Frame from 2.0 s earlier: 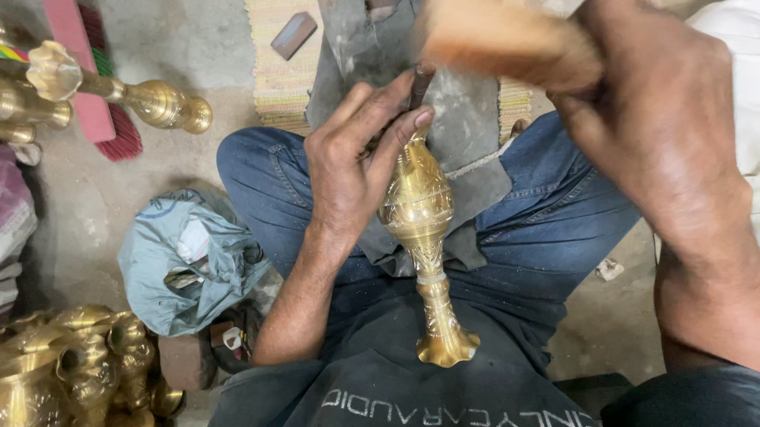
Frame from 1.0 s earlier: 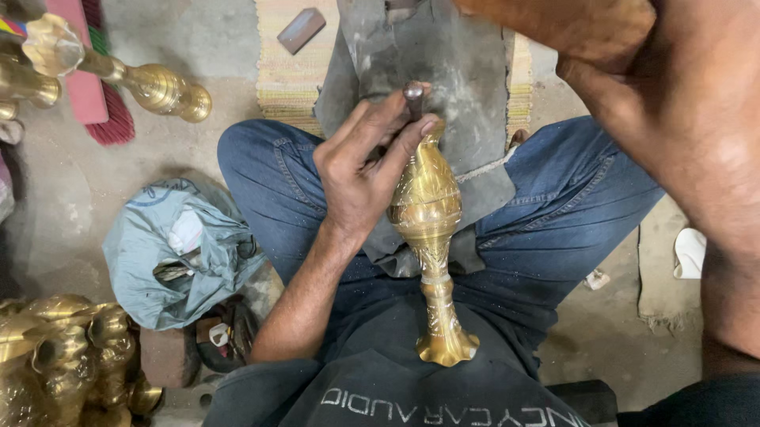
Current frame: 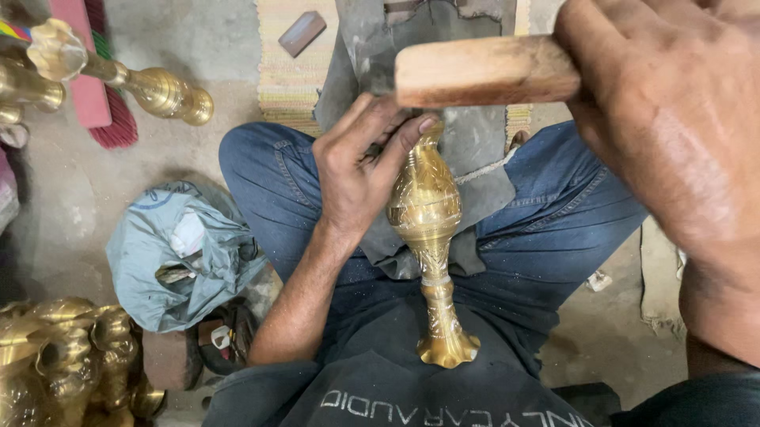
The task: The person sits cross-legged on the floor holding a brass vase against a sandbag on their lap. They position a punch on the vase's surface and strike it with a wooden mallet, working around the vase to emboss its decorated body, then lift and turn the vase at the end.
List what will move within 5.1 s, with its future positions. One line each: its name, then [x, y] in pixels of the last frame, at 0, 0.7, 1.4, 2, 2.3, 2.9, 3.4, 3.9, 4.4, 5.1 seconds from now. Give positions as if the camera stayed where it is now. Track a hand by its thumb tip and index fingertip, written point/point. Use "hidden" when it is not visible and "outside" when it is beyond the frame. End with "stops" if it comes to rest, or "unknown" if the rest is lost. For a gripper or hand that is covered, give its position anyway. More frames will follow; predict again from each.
engraved brass vase: [427, 231] [427, 231] [427, 231] [427, 231] [427, 231] [427, 231] [426, 229] [422, 248] stops
metal punch: [414, 113] [419, 107] [421, 101] [420, 106] [422, 104] [423, 108] [330, 116] [378, 120] [380, 123] [397, 133]
wooden mallet stick: [522, 70] [529, 62] [583, 40] [526, 73] [574, 56] [552, 61] [451, 285] [449, 301] [446, 302] [534, 64]
left hand: [425, 127]/[415, 99] [426, 124]/[410, 89] [426, 126]/[415, 79] [426, 127]/[414, 85] [425, 130]/[415, 89] [420, 136]/[412, 96] [341, 124]/[325, 91] [391, 131]/[384, 94] [391, 136]/[384, 100] [418, 149]/[400, 121]
right hand: [563, 81]/[587, 43] [574, 84]/[583, 42] [579, 88]/[592, 47] [563, 93]/[580, 58] [558, 96]/[582, 56] [555, 107]/[583, 75] [436, 320]/[454, 285] [428, 343]/[426, 303] [446, 340]/[448, 301] [567, 80]/[567, 32]

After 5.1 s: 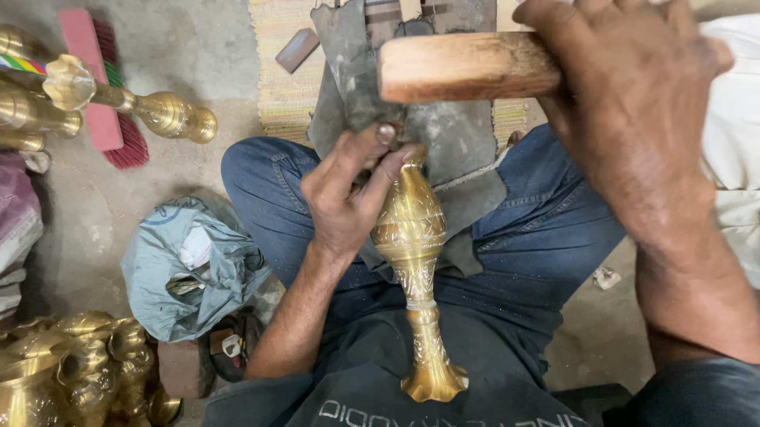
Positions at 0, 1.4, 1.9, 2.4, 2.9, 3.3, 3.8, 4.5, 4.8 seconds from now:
metal punch: [385, 140] hidden hidden [391, 122] [393, 124] [392, 118] [392, 119] [395, 121] [395, 127]
wooden mallet stick: [511, 65] [486, 91] [490, 82] [495, 51] [484, 60] [508, 44] [488, 51] [491, 71] [491, 74]
left hand: [406, 154]/[386, 128] [401, 147]/[390, 127] [404, 144]/[394, 120] [403, 143]/[387, 113] [403, 142]/[388, 114] [404, 140]/[387, 104] [404, 143]/[389, 108] [406, 137]/[386, 111] [405, 139]/[391, 118]
right hand: [546, 79]/[538, 33] [545, 92]/[550, 64] [540, 90]/[549, 59] [532, 84]/[536, 34] [543, 89]/[550, 46] [540, 91]/[541, 29] [561, 85]/[556, 53] [541, 96]/[543, 43] [542, 92]/[549, 56]

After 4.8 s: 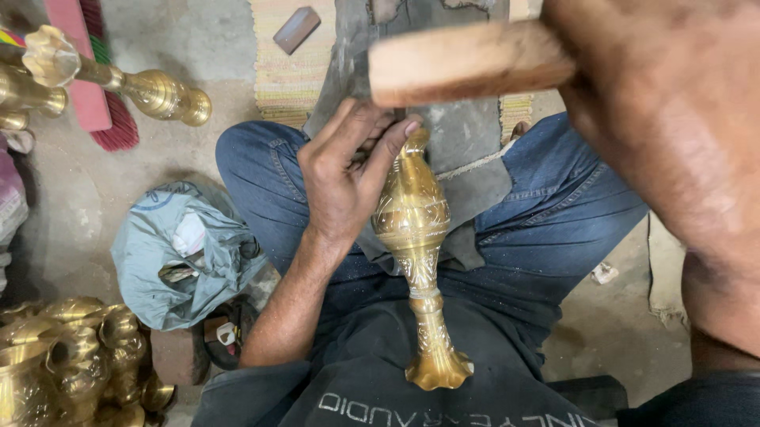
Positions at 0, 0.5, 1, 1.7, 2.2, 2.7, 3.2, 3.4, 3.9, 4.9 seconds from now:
metal punch: [400, 114] [400, 103] [400, 101] [401, 107] [405, 96] [407, 97] [409, 103] [412, 103] [346, 68] [393, 108]
wooden mallet stick: [505, 61] [500, 41] [498, 34] [502, 56] [515, 34] [530, 32] [515, 62] [517, 61] [465, 274] [447, 316]
left hand: [410, 127]/[397, 105] [410, 126]/[392, 92] [410, 127]/[392, 93] [412, 126]/[395, 97] [414, 128]/[402, 87] [415, 126]/[400, 84] [420, 122]/[403, 85] [421, 123]/[406, 83] [362, 80]/[353, 44] [404, 130]/[391, 94]
right hand: [557, 82]/[569, 43] [546, 82]/[559, 27] [565, 81]/[569, 48] [554, 77]/[558, 25] [542, 71]/[560, 31] [543, 79]/[559, 47] [546, 85]/[559, 37] [553, 78]/[560, 37] [485, 253]/[432, 244] [459, 300]/[415, 290]

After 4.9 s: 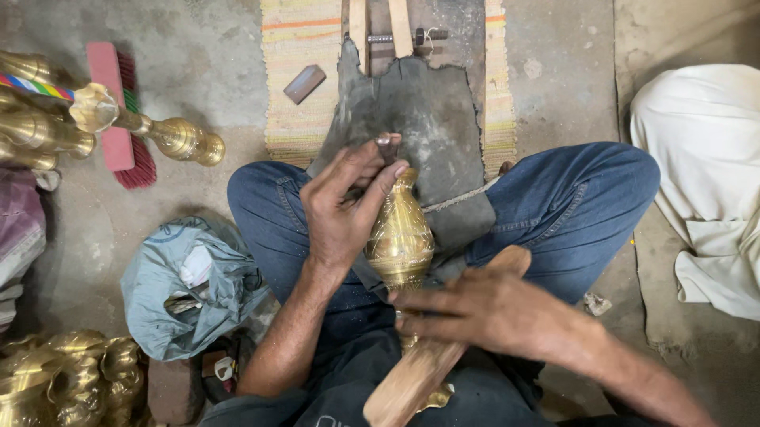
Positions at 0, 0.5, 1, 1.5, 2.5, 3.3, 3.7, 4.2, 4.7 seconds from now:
wooden mallet stick: [442, 344] [497, 79] [474, 93] [473, 104] [491, 85] [485, 101] [484, 104] [491, 94] [507, 86]
right hand: [453, 328]/[410, 317] [515, 89]/[515, 55] [491, 97]/[503, 65] [500, 107]/[505, 74] [499, 120]/[516, 87] [503, 120]/[519, 92] [508, 122]/[523, 93] [501, 122]/[522, 90] [510, 131]/[528, 102]

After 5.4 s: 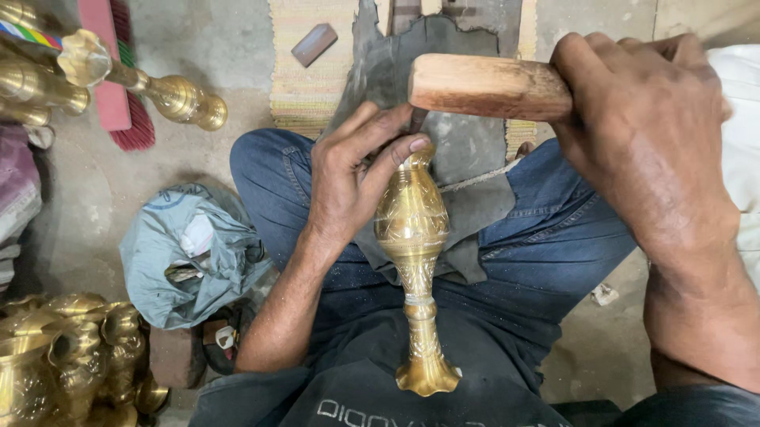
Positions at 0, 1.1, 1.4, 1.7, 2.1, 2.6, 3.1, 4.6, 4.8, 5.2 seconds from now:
metal punch: [417, 122] [340, 158] [379, 135] [415, 124] [411, 124] hidden hidden hidden hidden hidden
wooden mallet stick: [522, 90] [477, 270] [477, 270] [476, 276] [562, 192] [526, 99] [525, 93] [533, 98] [538, 91] [532, 97]
left hand: [424, 143]/[414, 103] [345, 161]/[332, 135] [388, 145]/[372, 110] [421, 144]/[409, 108] [415, 143]/[402, 107] [414, 145]/[402, 131] [414, 146]/[404, 122] [413, 139]/[401, 120] [415, 140]/[401, 115] [416, 142]/[403, 121]
right hand: [553, 98]/[577, 70] [429, 335]/[393, 325] [430, 336]/[405, 324] [475, 304]/[499, 268] [542, 234]/[581, 186] [555, 103]/[564, 76] [564, 106]/[574, 84] [576, 108]/[580, 91] [581, 107]/[584, 84] [560, 108]/[573, 74]

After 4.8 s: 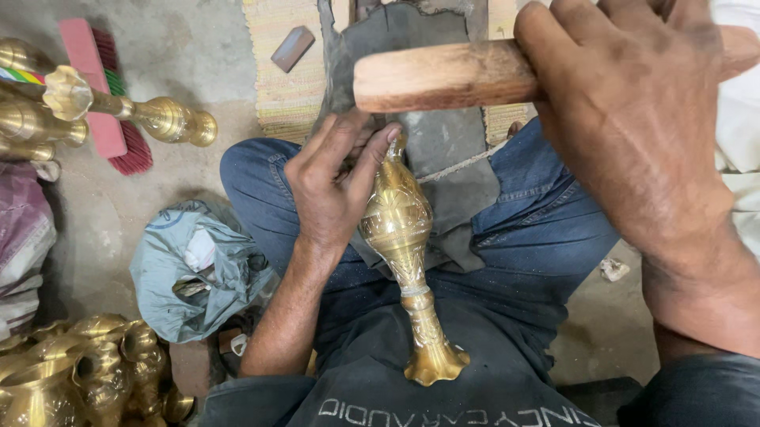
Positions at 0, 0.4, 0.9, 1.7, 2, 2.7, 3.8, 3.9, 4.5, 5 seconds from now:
metal punch: hidden hidden hidden hidden hidden [379, 116] [383, 111] [383, 105] [387, 106] [338, 127]
wooden mallet stick: [505, 71] [498, 78] [488, 72] [480, 61] [494, 69] [494, 68] [492, 68] [497, 51] [493, 57] [477, 66]
left hand: [392, 134]/[374, 111] [394, 136]/[377, 117] [392, 133]/[372, 128] [391, 134]/[372, 109] [390, 133]/[374, 101] [391, 133]/[369, 103] [394, 130]/[375, 97] [394, 133]/[375, 95] [395, 135]/[378, 98] [356, 135]/[338, 115]
right hand: [555, 81]/[553, 58] [534, 85]/[539, 49] [544, 83]/[547, 64] [549, 83]/[553, 55] [542, 86]/[547, 62] [534, 81]/[536, 51] [527, 80]/[533, 44] [517, 85]/[529, 44] [517, 88]/[534, 57] [513, 80]/[524, 52]

